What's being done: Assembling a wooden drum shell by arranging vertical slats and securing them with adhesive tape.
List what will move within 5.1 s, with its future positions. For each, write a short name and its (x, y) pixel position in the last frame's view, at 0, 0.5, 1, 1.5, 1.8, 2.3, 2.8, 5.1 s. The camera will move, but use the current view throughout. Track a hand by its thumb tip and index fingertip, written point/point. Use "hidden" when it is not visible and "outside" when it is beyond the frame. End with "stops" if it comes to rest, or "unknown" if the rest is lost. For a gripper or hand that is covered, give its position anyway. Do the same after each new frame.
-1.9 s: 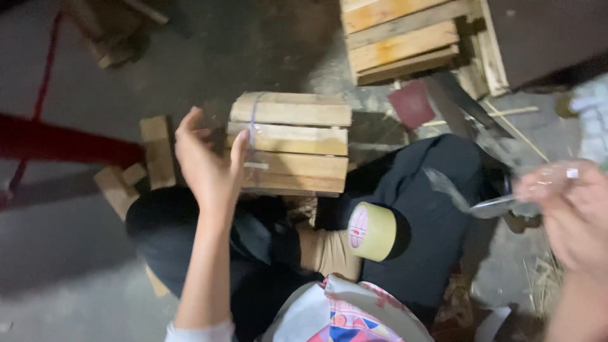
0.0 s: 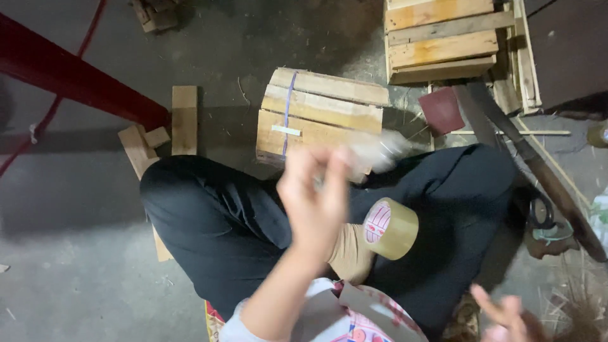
scrap of clear tape: (372, 152) (434, 197) (452, 211) (458, 231) (482, 232) hidden hidden hidden
left hand: (350, 179)/(355, 178) (416, 179)/(421, 170) (435, 208)/(430, 211) (443, 230)/(448, 232) (496, 291)/(491, 246) (405, 284)/(410, 264) (402, 259)/(407, 242) (223, 128)/(199, 104)
right hand: (497, 305)/(493, 286) (454, 257)/(447, 216) (470, 224)/(488, 220) (459, 238)/(487, 223) (498, 244)/(510, 239) unknown

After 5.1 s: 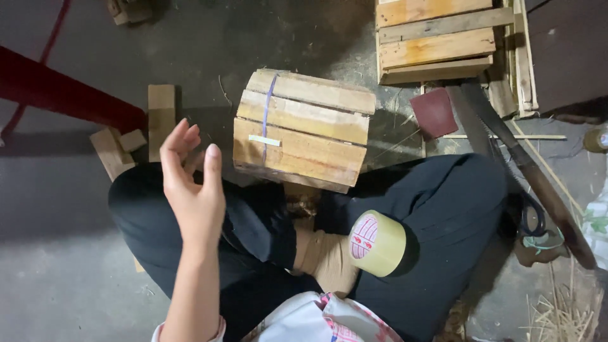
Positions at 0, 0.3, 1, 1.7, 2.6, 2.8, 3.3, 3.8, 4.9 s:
wooden slat drum shell: (303, 130) (303, 130) (310, 129) (304, 85) (283, 98) (281, 97) (286, 96) (285, 94) (286, 90)
left hand: (212, 148)/(184, 122) (223, 127)/(196, 113) (276, 127)/(267, 111) (254, 156)/(236, 147) (272, 161)/(265, 155) (272, 160)/(263, 153) (301, 174)/(282, 141) (322, 149)/(307, 142) (230, 82)/(210, 54)

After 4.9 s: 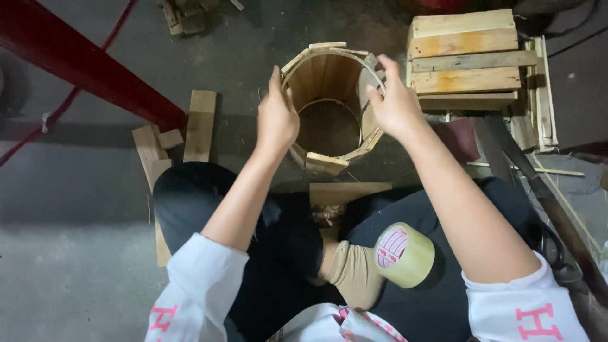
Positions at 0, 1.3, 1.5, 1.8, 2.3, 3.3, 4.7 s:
left hand: (287, 94)/(274, 70) (593, 337)/outside unknown
right hand: (374, 89)/(382, 54) (466, 33)/(478, 23) (463, 40)/(462, 46) (407, 112)/(373, 133) (414, 79)/(393, 91) (351, 91)/(364, 39) (388, 276)/(383, 242)

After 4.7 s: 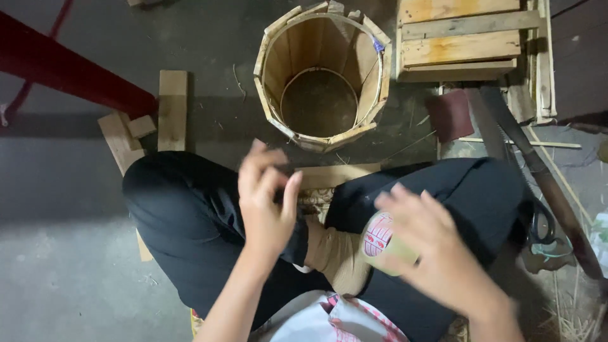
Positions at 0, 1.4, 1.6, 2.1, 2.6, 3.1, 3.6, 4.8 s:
roll of clear packing tape: (389, 243) (381, 269) (389, 279) (404, 230) (373, 180) (377, 175) (379, 173) (406, 145)
left hand: (298, 178)/(294, 186) (347, 237)/(340, 233) (315, 233)/(311, 233) (244, 153)/(248, 152) (235, 100)/(244, 99) (239, 90)/(253, 89) (259, 81)/(242, 67) (307, 91)/(263, 54)
right hand: (386, 257)/(380, 222) (389, 314)/(394, 275) (384, 335)/(402, 301) (395, 280)/(412, 263) (345, 211)/(364, 208) (347, 205)/(365, 202) (355, 200)/(367, 204) (389, 177)/(402, 174)

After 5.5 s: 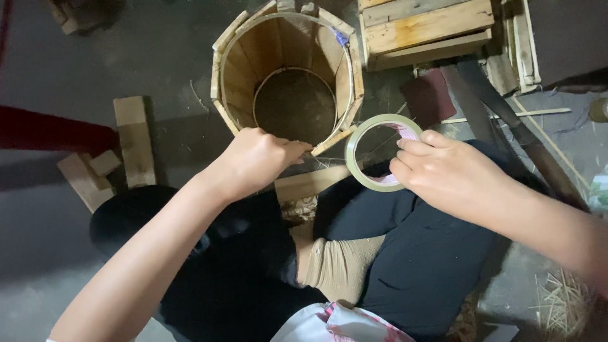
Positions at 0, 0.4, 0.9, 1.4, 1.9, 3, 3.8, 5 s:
wooden slat drum shell: (288, 82) (291, 80) (289, 82) (280, 79) (273, 63) (278, 66) (272, 65) (249, 89)
roll of clear packing tape: (385, 152) (389, 144) (404, 66) (395, 71) (373, 104) (389, 31) (387, 26) (367, 104)
left hand: (298, 162)/(303, 147) (299, 159)/(302, 149) (294, 161)/(292, 154) (319, 149)/(318, 130) (315, 137)/(309, 109) (316, 126)/(304, 122) (329, 114)/(316, 111) (315, 142)/(300, 129)
right hand: (412, 174)/(408, 164) (417, 165)/(416, 160) (402, 104)/(424, 90) (387, 119)/(407, 97) (342, 139)/(369, 134) (375, 70)/(403, 54) (369, 68)/(392, 53) (381, 131)/(396, 119)

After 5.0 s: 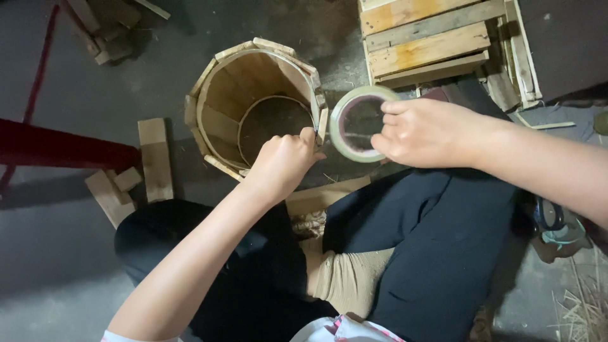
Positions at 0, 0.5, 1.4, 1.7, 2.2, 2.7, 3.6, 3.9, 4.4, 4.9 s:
wooden slat drum shell: (257, 112) (262, 123) (259, 129) (257, 116) (253, 116) (248, 121) (241, 133) (242, 138) (253, 102) (250, 103)
roll of clear packing tape: (367, 123) (380, 84) (355, 94) (363, 128) (354, 138) (367, 122) (315, 66) (324, 69) (346, 141) (377, 111)
left hand: (319, 160)/(303, 148) (306, 178)/(293, 169) (329, 162)/(305, 146) (305, 169)/(300, 155) (307, 161)/(299, 148) (291, 177)/(284, 168) (271, 195)/(264, 187) (319, 164)/(291, 141) (268, 170)/(273, 148) (282, 170)/(279, 156)
right hand: (381, 149)/(395, 137) (357, 119)/(390, 104) (324, 126)/(358, 118) (321, 149)/(351, 145) (322, 166)/(341, 155) (374, 167)/(384, 149) (312, 105)/(333, 90) (322, 105)/(340, 93) (310, 176)/(334, 163) (361, 150)/(385, 136)

